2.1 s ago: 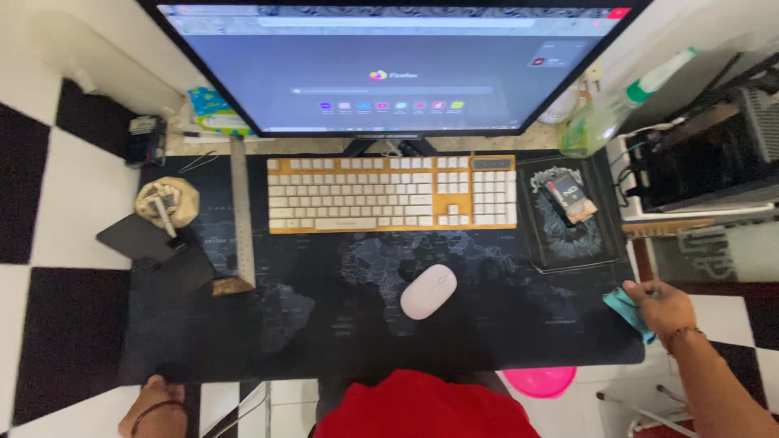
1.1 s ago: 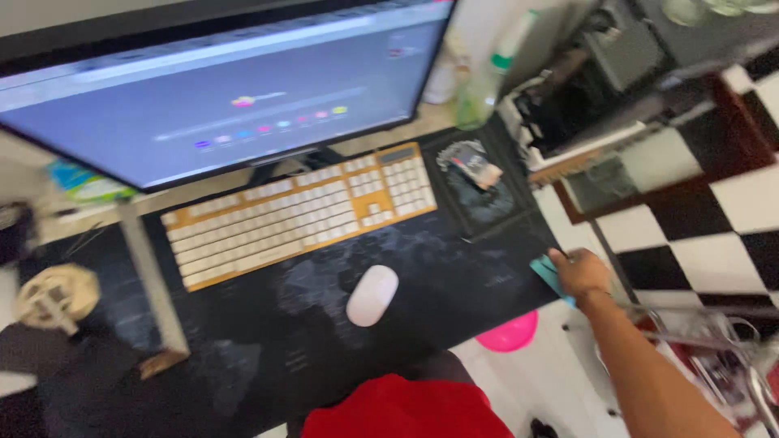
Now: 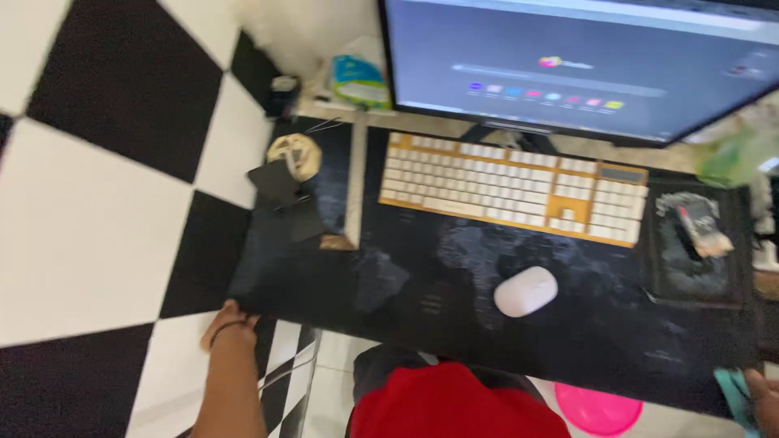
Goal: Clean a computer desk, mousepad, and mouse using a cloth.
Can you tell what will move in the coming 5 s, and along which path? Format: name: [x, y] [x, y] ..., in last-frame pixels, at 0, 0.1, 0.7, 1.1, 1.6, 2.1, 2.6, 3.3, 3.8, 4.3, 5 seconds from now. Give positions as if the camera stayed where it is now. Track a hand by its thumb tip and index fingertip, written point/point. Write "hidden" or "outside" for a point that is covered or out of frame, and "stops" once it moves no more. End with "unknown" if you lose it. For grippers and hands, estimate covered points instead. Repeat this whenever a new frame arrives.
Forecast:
teal cloth: [734, 379] [734, 374] [733, 345] [411, 247] [376, 265] stops
metal L-shaped ruler: [355, 183] [355, 183] [355, 183] [355, 183] [355, 183] [337, 217] [335, 226] [349, 209] [338, 198] [344, 156] [364, 161]
black phone stand: [287, 198] [287, 198] [287, 198] [287, 198] [287, 198] [287, 198] [287, 198] [287, 198] [272, 207] [322, 225] [337, 230]
white cigarette: [291, 162] [291, 162] [291, 162] [291, 162] [291, 162] [291, 162] [291, 162] [291, 162] [291, 162] [291, 162] [272, 243]
left hand: [233, 309]/[242, 315] [237, 309]/[244, 322] [289, 297]/[266, 282] [382, 326]/[389, 288] [313, 279]/[320, 253] [322, 298]/[321, 280] [349, 303]/[343, 280] [232, 232]/[227, 221] [225, 172]/[226, 164] [291, 184]/[293, 180] [243, 239]/[251, 230]

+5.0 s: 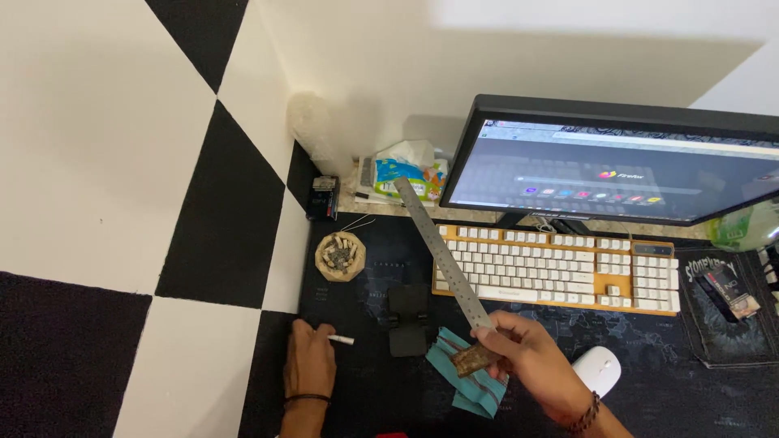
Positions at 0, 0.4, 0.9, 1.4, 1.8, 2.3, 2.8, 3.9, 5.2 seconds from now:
metal L-shaped ruler: [444, 258] [451, 264] [452, 272] [451, 271] [457, 276] [464, 264] [521, 282] [480, 299] [340, 286]
beige faceted ashtray: [340, 255] [340, 255] [340, 255] [344, 253] [345, 259] [384, 372] [639, 410] [693, 382] [693, 382]
white cigarette: [341, 339] [336, 334] [335, 255] [699, 387] stops
left hand: [326, 344]/[331, 333] [346, 331]/[334, 325] [342, 257]/[335, 251] [357, 264]/[324, 230] [362, 281]/[335, 238] [412, 396]/[369, 341] [649, 428]/[639, 387] outside/[525, 420] [353, 359]/[333, 333]
right hand: [483, 331]/[475, 342] [483, 337]/[480, 351] [482, 345]/[478, 357] [482, 344]/[477, 357] [488, 350]/[480, 362] [506, 341]/[497, 354] [588, 362]/[578, 376] [533, 401]/[522, 408] [372, 387]/[368, 367]

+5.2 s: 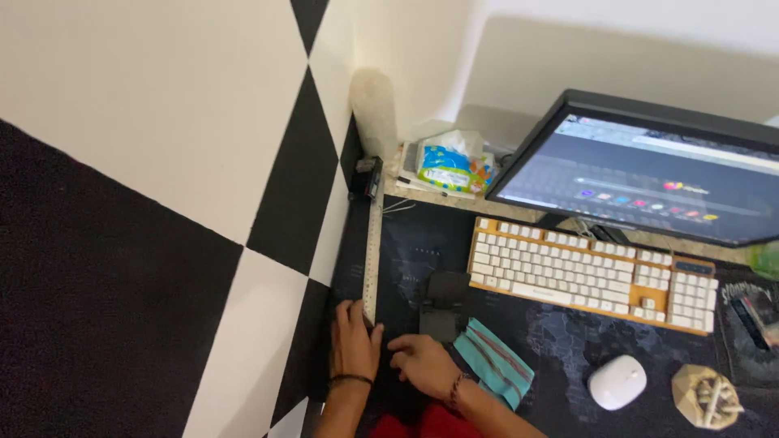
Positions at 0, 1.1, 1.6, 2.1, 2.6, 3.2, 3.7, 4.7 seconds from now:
metal L-shaped ruler: [372, 258] [367, 242] stops
black phone stand: [444, 305] [444, 305] [435, 305] [392, 254] [392, 249] [396, 242] [391, 243] [409, 218]
left hand: [378, 329]/[361, 302] [366, 293]/[356, 275] [379, 320]/[363, 291] [387, 315]/[376, 288] [389, 308]/[372, 275] [403, 317]/[401, 273] [421, 288]/[406, 266] [463, 285]/[449, 264]
right hand: [395, 358]/[390, 339] [419, 362]/[413, 357] [444, 308]/[457, 284] [407, 244]/[410, 249] [419, 259]/[421, 241] [422, 260]/[419, 237] [436, 306]/[432, 296] [582, 319]/[579, 309]

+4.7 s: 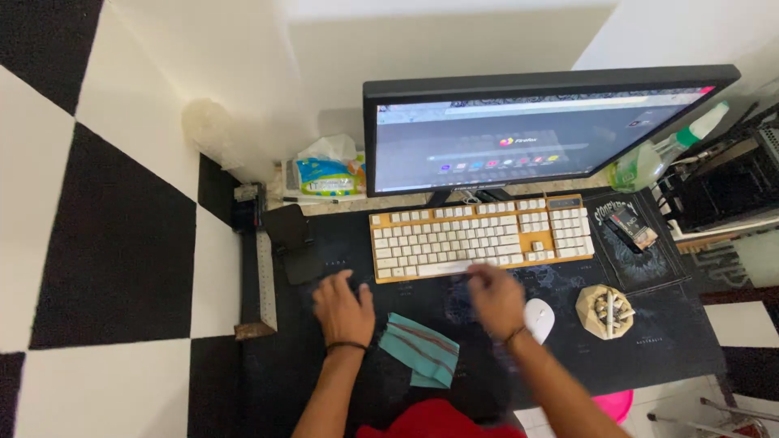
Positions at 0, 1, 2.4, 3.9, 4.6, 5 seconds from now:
teal cloth: [420, 350] [420, 350] [441, 342] [373, 365] stops
beige faceted ashtray: [605, 311] [605, 311] [596, 299] [303, 354] [311, 351] [311, 351]
white and orange keyboard: [482, 237] [489, 248] [488, 255] stops
left hand: [364, 285]/[346, 270] [418, 277]/[370, 257] [431, 338]/[391, 309] [285, 376]/[278, 366] [286, 359]/[278, 354] [274, 359]/[278, 354]
right hand: [473, 277]/[470, 269] [588, 249]/[607, 222] [580, 310]/[605, 272] [307, 390]/[277, 345] [323, 292]/[322, 286] [313, 309]/[314, 307]

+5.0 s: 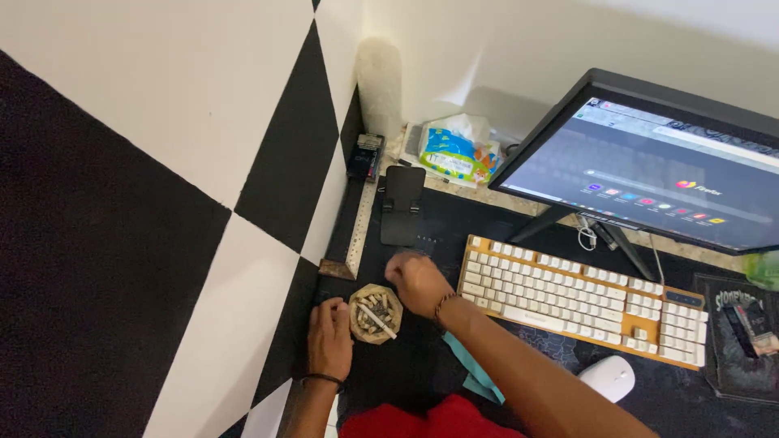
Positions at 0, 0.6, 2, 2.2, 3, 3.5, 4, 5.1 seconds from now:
left hand: [343, 305]/[343, 302] [342, 306]/[340, 304] [345, 303]/[338, 302] [345, 302]/[341, 302] [343, 299]/[340, 301] [342, 300]/[339, 303] [360, 314]/[341, 300] [371, 320]/[346, 291]
right hand: [396, 276]/[395, 275] [379, 319]/[380, 316] [385, 276]/[373, 240] [386, 278]/[368, 239] [365, 265]/[364, 261] [382, 275]/[379, 262] [376, 307]/[378, 304] [433, 234]/[432, 216]

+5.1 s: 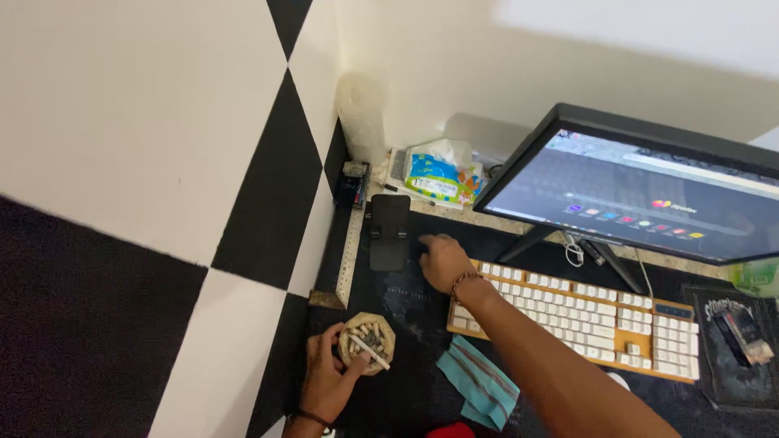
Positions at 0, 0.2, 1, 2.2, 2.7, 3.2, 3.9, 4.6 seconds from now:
black phone stand: [389, 231] [384, 233] [373, 242] stops
left hand: [367, 353]/[341, 324] [366, 352]/[342, 325] [363, 347]/[341, 321] [364, 341]/[341, 323] [357, 340]/[336, 326] [358, 347]/[334, 322] [374, 369]/[326, 347] [404, 383]/[370, 357]
right hand: [424, 259]/[422, 241] [405, 243]/[411, 208] [418, 217]/[419, 210] [430, 207]/[434, 195] [446, 212]/[445, 207] [500, 255]/[498, 248] [554, 324]/[552, 308] [501, 431]/[487, 409]

